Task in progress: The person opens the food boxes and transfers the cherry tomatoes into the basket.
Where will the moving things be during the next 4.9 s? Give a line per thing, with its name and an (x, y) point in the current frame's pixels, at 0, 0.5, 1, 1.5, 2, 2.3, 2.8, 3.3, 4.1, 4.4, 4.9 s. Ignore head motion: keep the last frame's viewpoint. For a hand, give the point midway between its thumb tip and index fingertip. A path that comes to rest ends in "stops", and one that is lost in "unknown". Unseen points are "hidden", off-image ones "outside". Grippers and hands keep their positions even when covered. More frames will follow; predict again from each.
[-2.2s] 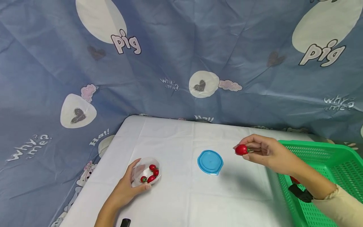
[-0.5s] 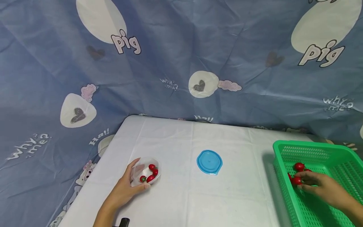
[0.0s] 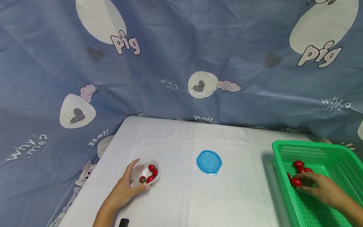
red cherry tomato: (296, 182) (305, 189) stops
right hand: (289, 183) (296, 162) (275, 147) (240, 142) (200, 154) (174, 162) (142, 171) (130, 176) (131, 175) (134, 178) (141, 182)

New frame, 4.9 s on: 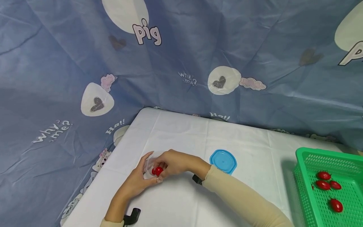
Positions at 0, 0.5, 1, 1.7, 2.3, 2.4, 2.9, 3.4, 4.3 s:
red cherry tomato: (159, 170) (172, 158) (195, 158) (256, 153) (327, 173) (327, 177) (322, 191) (318, 189) (316, 189)
right hand: (154, 176) (166, 163) (190, 163) (249, 157) (316, 174) (318, 179) (311, 191) (307, 190) (314, 181)

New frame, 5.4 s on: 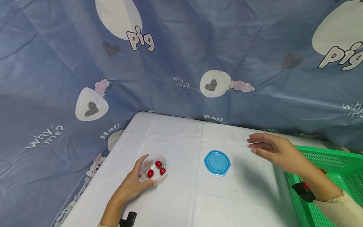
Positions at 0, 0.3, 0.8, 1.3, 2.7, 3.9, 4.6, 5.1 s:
red cherry tomato: (150, 173) (150, 173) (150, 173) (150, 173) (158, 162) (256, 156) (322, 172) (311, 178)
right hand: (246, 144) (212, 148) (159, 163) (141, 168) (152, 166) (247, 159) (310, 172) (304, 178)

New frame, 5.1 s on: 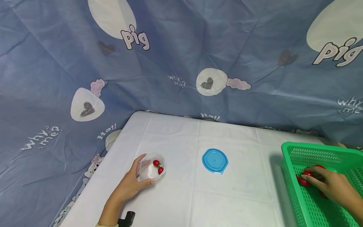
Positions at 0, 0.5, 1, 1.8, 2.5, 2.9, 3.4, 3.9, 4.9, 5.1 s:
red cherry tomato: (307, 175) (301, 174) stops
red cherry tomato: (161, 170) (161, 170) (161, 170) (161, 170) (161, 170) hidden hidden hidden (158, 156) (165, 156)
right hand: (300, 175) (295, 171) (303, 163) (240, 143) (157, 166) (148, 167) (146, 173) (145, 178) (151, 163) (159, 161)

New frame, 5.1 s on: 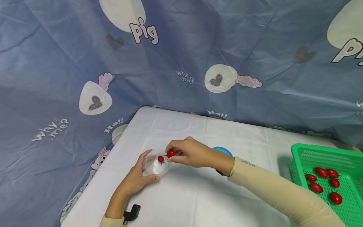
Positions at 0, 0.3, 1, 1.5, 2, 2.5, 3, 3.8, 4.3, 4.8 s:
red cherry tomato: (171, 153) (187, 153) (262, 150) (313, 155) (320, 167) (314, 174) stops
right hand: (165, 158) (180, 157) (254, 153) (302, 155) (309, 166) (306, 172) (303, 175) (317, 159) (293, 142) (214, 144)

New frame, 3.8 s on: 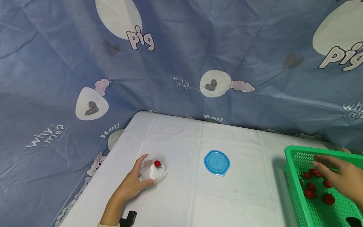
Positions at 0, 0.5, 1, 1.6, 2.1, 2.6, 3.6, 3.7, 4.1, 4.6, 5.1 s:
red cherry tomato: (157, 163) (157, 163) (157, 163) (157, 163) hidden hidden hidden (147, 171) (151, 166) (160, 155) (175, 149)
right hand: (309, 160) (285, 144) (210, 147) (150, 167) (146, 171) (146, 170) (145, 176) (145, 175) (146, 171) (153, 158) (168, 153)

